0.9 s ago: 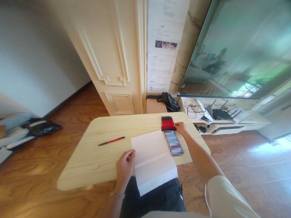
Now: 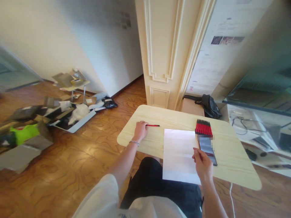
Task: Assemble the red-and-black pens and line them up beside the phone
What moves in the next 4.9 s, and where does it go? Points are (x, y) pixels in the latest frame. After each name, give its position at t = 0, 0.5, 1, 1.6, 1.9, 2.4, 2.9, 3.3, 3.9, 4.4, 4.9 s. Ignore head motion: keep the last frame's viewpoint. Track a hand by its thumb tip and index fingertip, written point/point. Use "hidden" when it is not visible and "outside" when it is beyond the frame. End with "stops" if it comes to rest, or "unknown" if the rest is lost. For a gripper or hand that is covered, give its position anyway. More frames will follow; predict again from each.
red-and-black pen: (151, 125) (162, 137) (182, 145) (179, 148) (179, 148) (179, 148) (178, 149) (179, 149) (179, 151) (179, 155) (178, 155)
left hand: (148, 126)/(149, 125) (159, 135)/(160, 136) (173, 145)/(175, 139) (171, 152)/(173, 146) (170, 152)/(173, 146) (170, 151)/(171, 151) (171, 151)/(172, 151) (176, 149)/(178, 150) (181, 150)/(180, 157) stops
right hand: (196, 151)/(194, 149) (187, 149)/(184, 145) (183, 151)/(181, 145) (177, 149)/(178, 145) (182, 148)/(181, 146) (189, 152)/(187, 152) (177, 142)/(181, 143) (180, 141)/(178, 145) (182, 140)/(177, 142) (183, 141)/(178, 142) (182, 142)/(180, 143)

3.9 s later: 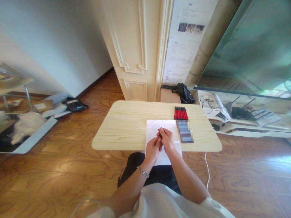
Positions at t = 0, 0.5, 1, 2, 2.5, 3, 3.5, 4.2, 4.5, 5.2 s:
red-and-black pen: (160, 140) (160, 144) (160, 143) (160, 144) (159, 147) (153, 148) (156, 148) (157, 149) (157, 150) (158, 152)
black pen grip tip: hidden hidden hidden hidden (165, 122) (158, 131) (158, 133) stops
left hand: (162, 138)/(162, 145) (161, 139)/(163, 145) (161, 140)/(164, 143) (161, 140)/(163, 141) (161, 142)/(162, 139) (154, 143)/(155, 140) (157, 142)/(159, 140) (158, 144)/(160, 143) stops
right hand: (161, 129)/(158, 132) (162, 130)/(159, 131) (162, 130)/(160, 132) (162, 131)/(159, 131) (166, 123)/(164, 121) (157, 133)/(159, 134) (159, 133)/(158, 136) (162, 132)/(163, 135) (161, 136)/(160, 138) (164, 132)/(166, 134)

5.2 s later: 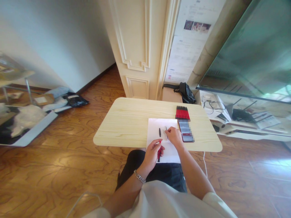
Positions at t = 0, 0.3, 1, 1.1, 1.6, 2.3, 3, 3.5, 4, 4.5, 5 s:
red-and-black pen: (159, 151) (160, 150) (163, 152) (164, 152) (162, 150) (171, 136) (175, 132) (174, 131) (174, 131) (175, 130) (157, 140)
right hand: (166, 131)/(167, 133) (166, 133)/(164, 136) (168, 136)/(166, 137) (170, 132)/(169, 133) (170, 129)/(170, 131) (172, 137)/(171, 135) (175, 132)/(174, 132) (178, 129)/(176, 129) (177, 131)/(176, 130) (175, 129)/(175, 130) (171, 132)/(169, 130)

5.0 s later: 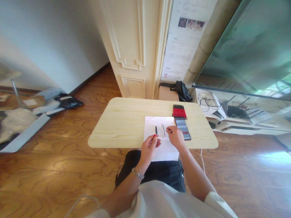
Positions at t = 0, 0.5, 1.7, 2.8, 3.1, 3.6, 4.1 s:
thin pen refill: (164, 130) (164, 130) (164, 130) (164, 130) (166, 130) (162, 138) (160, 134)
left hand: (157, 138)/(159, 137) (157, 140)/(159, 137) (161, 142)/(163, 142) (160, 142)/(160, 137) (160, 143)/(161, 138) (161, 143)/(163, 140) (159, 142)/(160, 140)
right hand: (167, 130)/(166, 129) (167, 129)/(165, 129) (161, 138)/(160, 138) (166, 125)/(165, 123) (169, 126)/(169, 125) (162, 137)/(162, 137) (162, 130)/(161, 129)

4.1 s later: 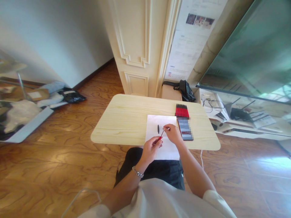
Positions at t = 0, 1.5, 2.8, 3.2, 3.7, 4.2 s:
black pen grip tip: (158, 129) (158, 129) (158, 129) (158, 129) (158, 127) (167, 121)
right hand: (164, 129)/(163, 128) (166, 127)/(165, 128) (168, 127)/(167, 128) (162, 135)/(162, 132) (158, 128)/(160, 128) (169, 121)/(170, 116)

